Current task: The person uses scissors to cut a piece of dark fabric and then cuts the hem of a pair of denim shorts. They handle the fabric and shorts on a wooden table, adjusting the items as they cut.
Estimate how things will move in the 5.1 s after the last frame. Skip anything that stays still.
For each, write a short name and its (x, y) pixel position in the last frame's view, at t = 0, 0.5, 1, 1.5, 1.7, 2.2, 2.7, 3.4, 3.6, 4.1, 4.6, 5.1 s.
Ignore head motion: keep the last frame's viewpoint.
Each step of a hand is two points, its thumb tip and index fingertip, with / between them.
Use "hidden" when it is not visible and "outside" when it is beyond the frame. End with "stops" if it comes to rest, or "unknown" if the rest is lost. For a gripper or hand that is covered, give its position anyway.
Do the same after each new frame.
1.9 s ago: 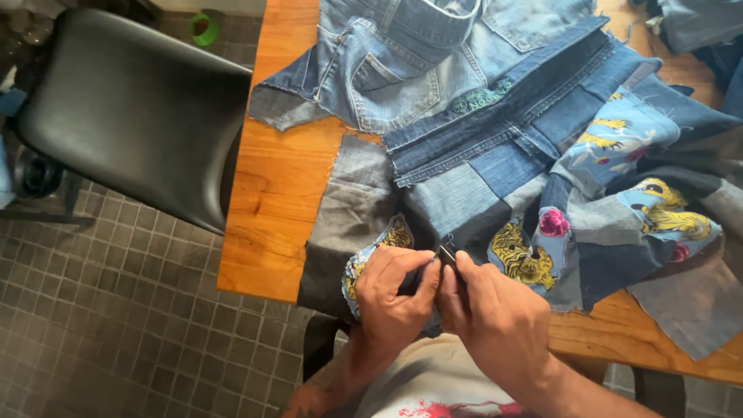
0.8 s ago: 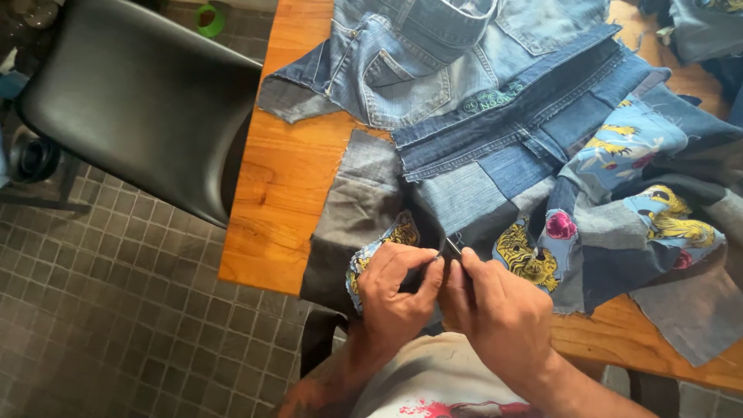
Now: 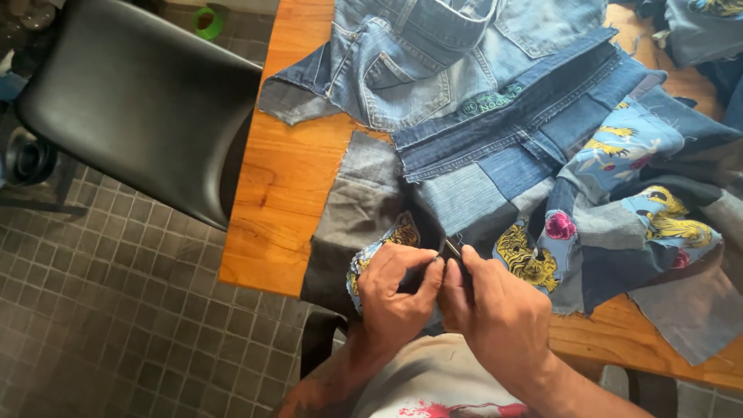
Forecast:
small blue-handled thread snips: (455, 254) (455, 252) (454, 252) (452, 250) (453, 252) (451, 252) (463, 246) (509, 233) (469, 254) (455, 248) (451, 245) (448, 238)
left hand: (437, 259)/(435, 259) (439, 258)/(437, 261) (440, 258)/(436, 259) (438, 259)/(437, 259) (437, 259)/(435, 260) (435, 258)/(433, 259) (417, 254)/(416, 252) (437, 239)/(429, 226) (431, 237)/(430, 232) stops
right hand: (452, 268)/(464, 252) (452, 265)/(463, 250) (451, 264)/(463, 248) (450, 263)/(459, 248) (453, 265)/(461, 250) (449, 262)/(460, 248) (456, 254)/(464, 237) (504, 241)/(510, 218) (463, 259)/(471, 240) (448, 252)/(457, 238) stops

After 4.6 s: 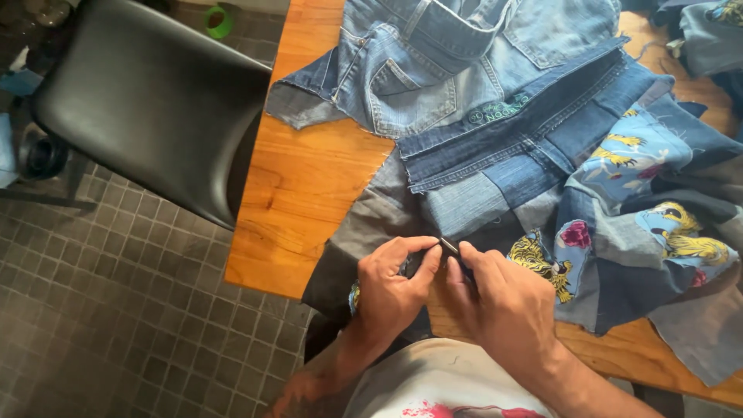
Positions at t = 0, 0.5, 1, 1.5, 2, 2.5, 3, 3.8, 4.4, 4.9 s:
small blue-handled thread snips: (456, 255) (453, 249) (450, 249) (447, 243) (446, 241) (445, 240) stops
right hand: (451, 264)/(462, 251) (451, 259)/(459, 246) (446, 257)/(456, 245) (446, 252)/(453, 241) (444, 251)/(454, 239) (441, 254)/(455, 236) (441, 246)/(450, 230) stops

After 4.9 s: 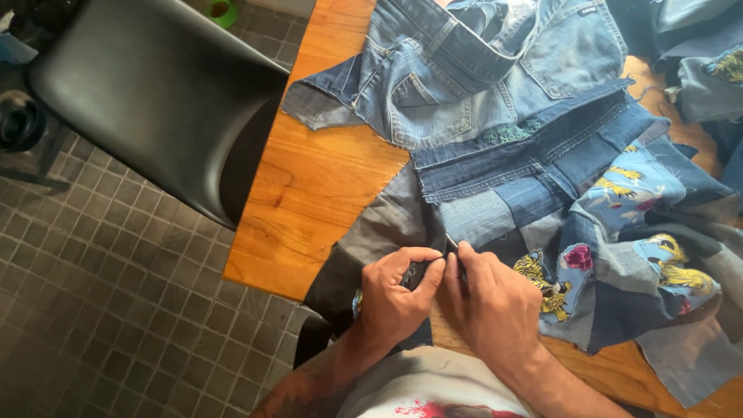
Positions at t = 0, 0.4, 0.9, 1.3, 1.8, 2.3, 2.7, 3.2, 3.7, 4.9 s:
small blue-handled thread snips: (454, 250) (468, 244) (483, 259) (457, 248) (451, 242) (447, 241) (446, 240) (445, 239) stops
left hand: (440, 261)/(437, 258) (414, 239)/(413, 244) (434, 236)/(435, 226) (434, 239)/(430, 237) (434, 239)/(431, 238) (432, 242)/(429, 240) (432, 243)/(429, 241) (433, 243)/(432, 240) (429, 240)/(428, 240) (425, 238)/(422, 239)
right hand: (453, 258)/(461, 245) (457, 245)/(467, 227) (473, 265)/(484, 244) (451, 251)/(460, 235) (446, 246)/(455, 235) (444, 249)/(452, 236) (442, 247)/(453, 235) (441, 249)/(454, 234) (442, 250)/(452, 237) (447, 242)/(451, 233)

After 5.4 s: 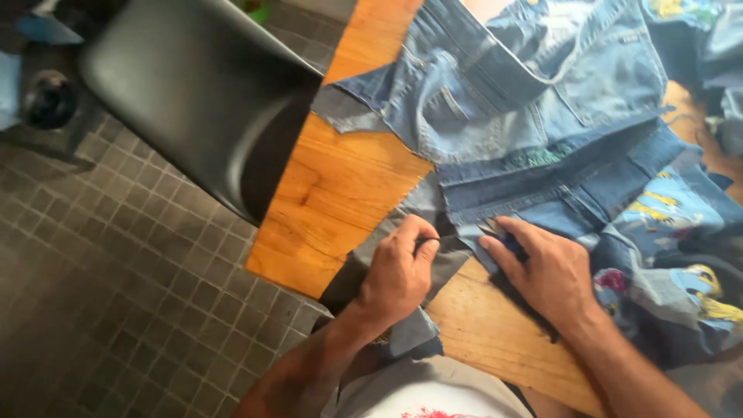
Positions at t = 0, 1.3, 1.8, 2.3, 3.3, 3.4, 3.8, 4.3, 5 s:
small blue-handled thread snips: (505, 238) (526, 180) (534, 184) (520, 193) (520, 272) (514, 268) (504, 269) (500, 265) (498, 265)
patchwork denim garment with tiger patches: (577, 246) (585, 231) (598, 230) (597, 237) (587, 249) (587, 247) (583, 246) stops
left hand: (431, 237)/(435, 236) (458, 242)/(457, 217) (471, 242)/(470, 184) (467, 245)/(483, 240) (492, 276)/(510, 226) stops
right hand: (489, 240)/(498, 219) (488, 182)/(492, 184) (501, 184)/(502, 187) (488, 198)/(491, 197) (515, 284)/(525, 257) (510, 280)/(518, 256) (498, 281)/(509, 254) stops

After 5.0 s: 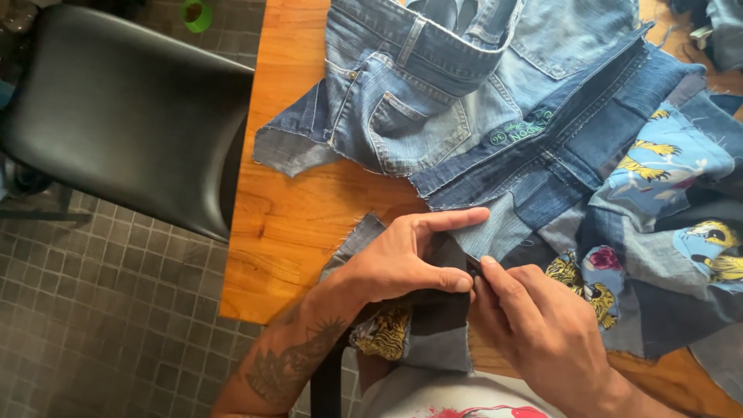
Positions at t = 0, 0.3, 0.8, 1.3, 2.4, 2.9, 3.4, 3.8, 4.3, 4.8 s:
small blue-handled thread snips: (477, 268) (475, 270) (476, 267) (476, 266) (475, 265) (474, 265) (475, 264) (474, 262) (505, 230) (499, 187)
patchwork denim garment with tiger patches: (564, 229) (564, 228) (565, 227) (563, 228) (563, 227) (564, 228) (564, 228) (564, 228) (566, 221) (563, 183)
left hand: (471, 287)/(486, 217) (469, 286)/(486, 216) (468, 288)/(488, 215) (467, 291)/(489, 215) (466, 288)/(489, 214) (467, 291)/(489, 215) (467, 291)/(492, 215) (466, 291)/(492, 214) (466, 282)/(485, 203) (461, 269)/(434, 221)
right hand: (480, 284)/(486, 260) (480, 284)/(484, 262) (477, 284)/(483, 259) (480, 281)/(486, 261) (477, 284)/(483, 261) (478, 282)/(484, 259) (478, 279)/(483, 258) (477, 278)/(482, 254) (486, 237)/(495, 208) (491, 199)/(499, 174)

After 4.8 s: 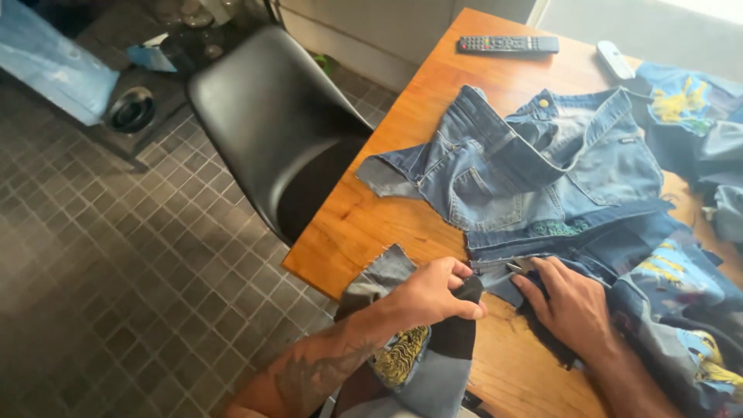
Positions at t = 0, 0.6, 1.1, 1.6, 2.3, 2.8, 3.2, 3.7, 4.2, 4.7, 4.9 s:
small blue-handled thread snips: (527, 274) (554, 253) (571, 254) (540, 293) (505, 311) (500, 318) (497, 319) (493, 322) stops
patchwork denim garment with tiger patches: (580, 284) (592, 269) (604, 269) (594, 275) (578, 276) (572, 274) (573, 275) (573, 275) (575, 277) stops
left hand: (485, 314)/(469, 277) (488, 278)/(482, 280) (496, 294)/(496, 273) (491, 279)/(488, 289) (480, 283)/(488, 282) (480, 286)/(488, 288) (480, 287)/(489, 289) (481, 287)/(485, 292) (480, 287)/(483, 292) (482, 287)/(484, 291) (482, 290)/(481, 284)
right hand: (518, 280)/(530, 264) (548, 249)/(540, 242) (558, 249)/(542, 249) (554, 285)/(514, 278) (501, 293)/(492, 325) (497, 295)/(485, 320) (497, 298)/(482, 319) (493, 302)/(476, 323) (491, 301)/(478, 326) (487, 309)/(481, 333) (482, 306)/(482, 326)

